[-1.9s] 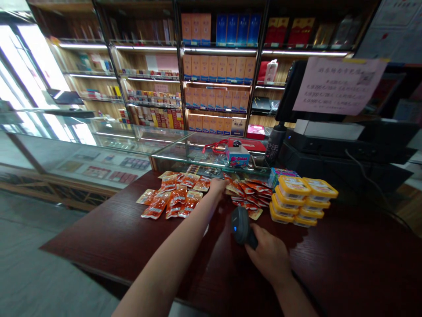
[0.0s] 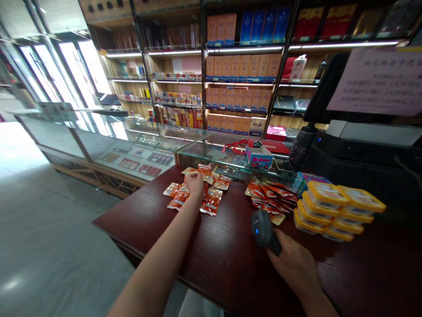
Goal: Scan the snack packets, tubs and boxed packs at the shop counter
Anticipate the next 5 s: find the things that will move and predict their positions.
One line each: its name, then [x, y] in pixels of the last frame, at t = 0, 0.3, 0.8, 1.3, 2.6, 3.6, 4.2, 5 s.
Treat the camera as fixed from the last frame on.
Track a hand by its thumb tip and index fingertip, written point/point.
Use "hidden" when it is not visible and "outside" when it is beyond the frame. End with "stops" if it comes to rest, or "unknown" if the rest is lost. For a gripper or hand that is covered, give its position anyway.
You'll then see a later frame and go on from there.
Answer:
dark gray barcode scanner: [263, 230] [261, 230] [262, 229] [262, 228] [283, 214] [266, 227] stops
orange snack packet: hidden hidden [255, 188] [255, 186] [247, 187] [212, 179] hidden hidden
right hand: [272, 244]/[270, 235] [271, 245]/[268, 236] [271, 244]/[269, 236] [272, 243]/[270, 235] [270, 226]/[274, 231] [274, 240]/[272, 230] stops

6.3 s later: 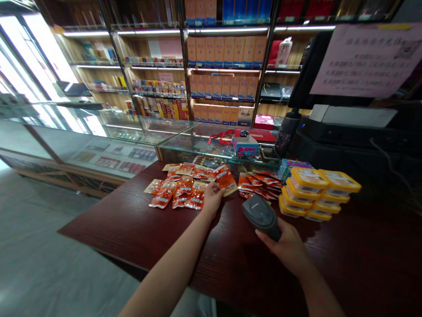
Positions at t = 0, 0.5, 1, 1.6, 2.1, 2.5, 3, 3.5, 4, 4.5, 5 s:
dark gray barcode scanner: [261, 216] [256, 216] [255, 217] [255, 218] [254, 218] [253, 217] [256, 215] [270, 212] [258, 216] stops
orange snack packet: [226, 180] [229, 180] [169, 176] [172, 182] [173, 181] [173, 181] [173, 181] [173, 181] [173, 181] hidden hidden
orange snack packet: hidden hidden hidden hidden [244, 185] [244, 184] [234, 183] [237, 184] [237, 181] [185, 175] [188, 185]
left hand: [226, 189]/[220, 190] [227, 188]/[224, 187] [172, 177]/[174, 176] [183, 184]/[186, 180] [232, 188]/[234, 185] [242, 183]/[238, 180] [234, 194]/[233, 193] [235, 196]/[235, 197] [232, 193]/[234, 192] [190, 180]/[190, 177] [189, 189]/[189, 184]
right hand: [258, 231]/[257, 220] [262, 229]/[263, 224] [260, 230]/[261, 225] [259, 230]/[261, 227] [261, 230]/[261, 223] [261, 230]/[261, 223] [257, 229]/[257, 217] [263, 227]/[269, 232] [264, 230]/[264, 221] [261, 231]/[261, 224] [261, 231]/[261, 224]

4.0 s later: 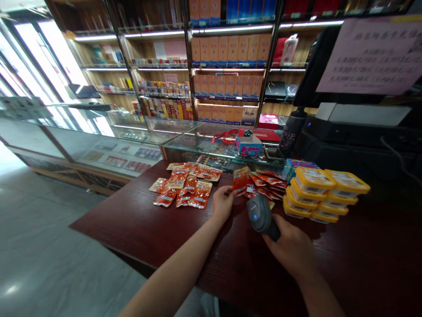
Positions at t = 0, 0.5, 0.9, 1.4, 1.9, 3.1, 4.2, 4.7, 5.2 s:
orange snack packet: [241, 180] [188, 175] [191, 184] [193, 187] [194, 189] [197, 186] stops
red and white snack packet: [251, 188] [251, 188] [251, 188] [251, 188] [251, 188] [241, 184] [238, 188] [201, 165] [192, 165]
left hand: [235, 192]/[237, 191] [193, 179]/[194, 176] [192, 188]/[193, 183] [203, 195]/[203, 191] [206, 193]/[204, 188] [240, 186]/[236, 187] [234, 194]/[234, 193] [201, 165]/[200, 168] [195, 167]/[193, 164]

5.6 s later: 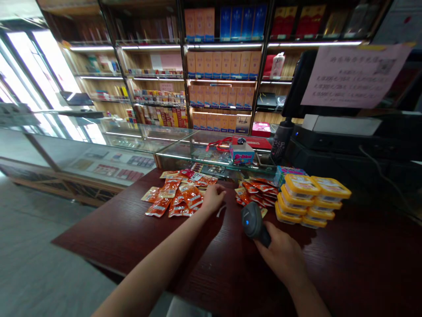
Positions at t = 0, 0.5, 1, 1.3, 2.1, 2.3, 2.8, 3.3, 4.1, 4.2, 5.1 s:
dark gray barcode scanner: [254, 223] [253, 222] [254, 223] [264, 222] [254, 223] [254, 223] [252, 224] [253, 224] [250, 225] [249, 226] [261, 221]
orange snack packet: [242, 195] [243, 193] [227, 195] [230, 195] [225, 192] [213, 180] [172, 180] [177, 184] hidden hidden hidden
left hand: [224, 193]/[226, 191] [240, 193]/[239, 196] [229, 199]/[221, 194] [232, 203]/[227, 196] [227, 198]/[225, 195] [214, 186]/[213, 184] [178, 178]/[175, 176] [194, 192]/[192, 183] [248, 185]/[247, 191] [250, 185]/[248, 190] [239, 205]/[232, 205]
right hand: [258, 235]/[259, 230] [257, 236]/[258, 229] [253, 239]/[253, 227] [257, 238]/[263, 242] [259, 238]/[258, 229] stops

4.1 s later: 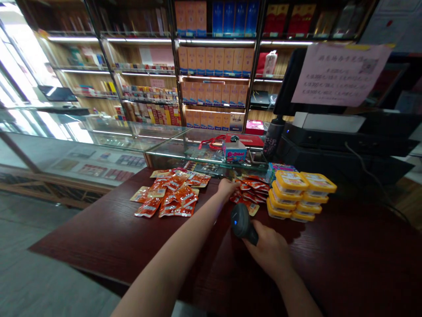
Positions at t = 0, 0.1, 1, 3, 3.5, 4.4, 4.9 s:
dark gray barcode scanner: [241, 223] [241, 224] [252, 218] [245, 220] [244, 223] [241, 224] [248, 221]
orange snack packet: [235, 180] [238, 181] [230, 192] [188, 172] hidden hidden hidden
orange snack packet: hidden hidden hidden hidden [241, 180] [238, 177] [224, 197]
left hand: [240, 183]/[239, 189] [243, 183]/[241, 188] [231, 204]/[224, 203] [199, 177]/[197, 175] [237, 182]/[237, 181] [225, 176]/[227, 174] [216, 192]/[217, 191]

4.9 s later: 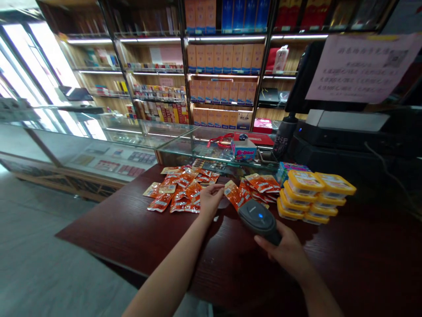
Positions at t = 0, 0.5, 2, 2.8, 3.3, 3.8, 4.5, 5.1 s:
orange snack packet: [233, 195] [235, 198] [198, 179] hidden hidden hidden hidden hidden
orange snack packet: hidden hidden [252, 182] [254, 179] [246, 186] [236, 194] [235, 196] [202, 175]
left hand: [226, 189]/[226, 188] [226, 191]/[228, 190] [207, 188]/[206, 180] [247, 182]/[247, 185] unknown
right hand: [255, 236]/[255, 226] [256, 234]/[256, 231] [256, 233]/[256, 226] [256, 232]/[255, 224] [256, 232]/[255, 223] [258, 229]/[261, 227] [257, 233]/[261, 232] [258, 233]/[259, 227]

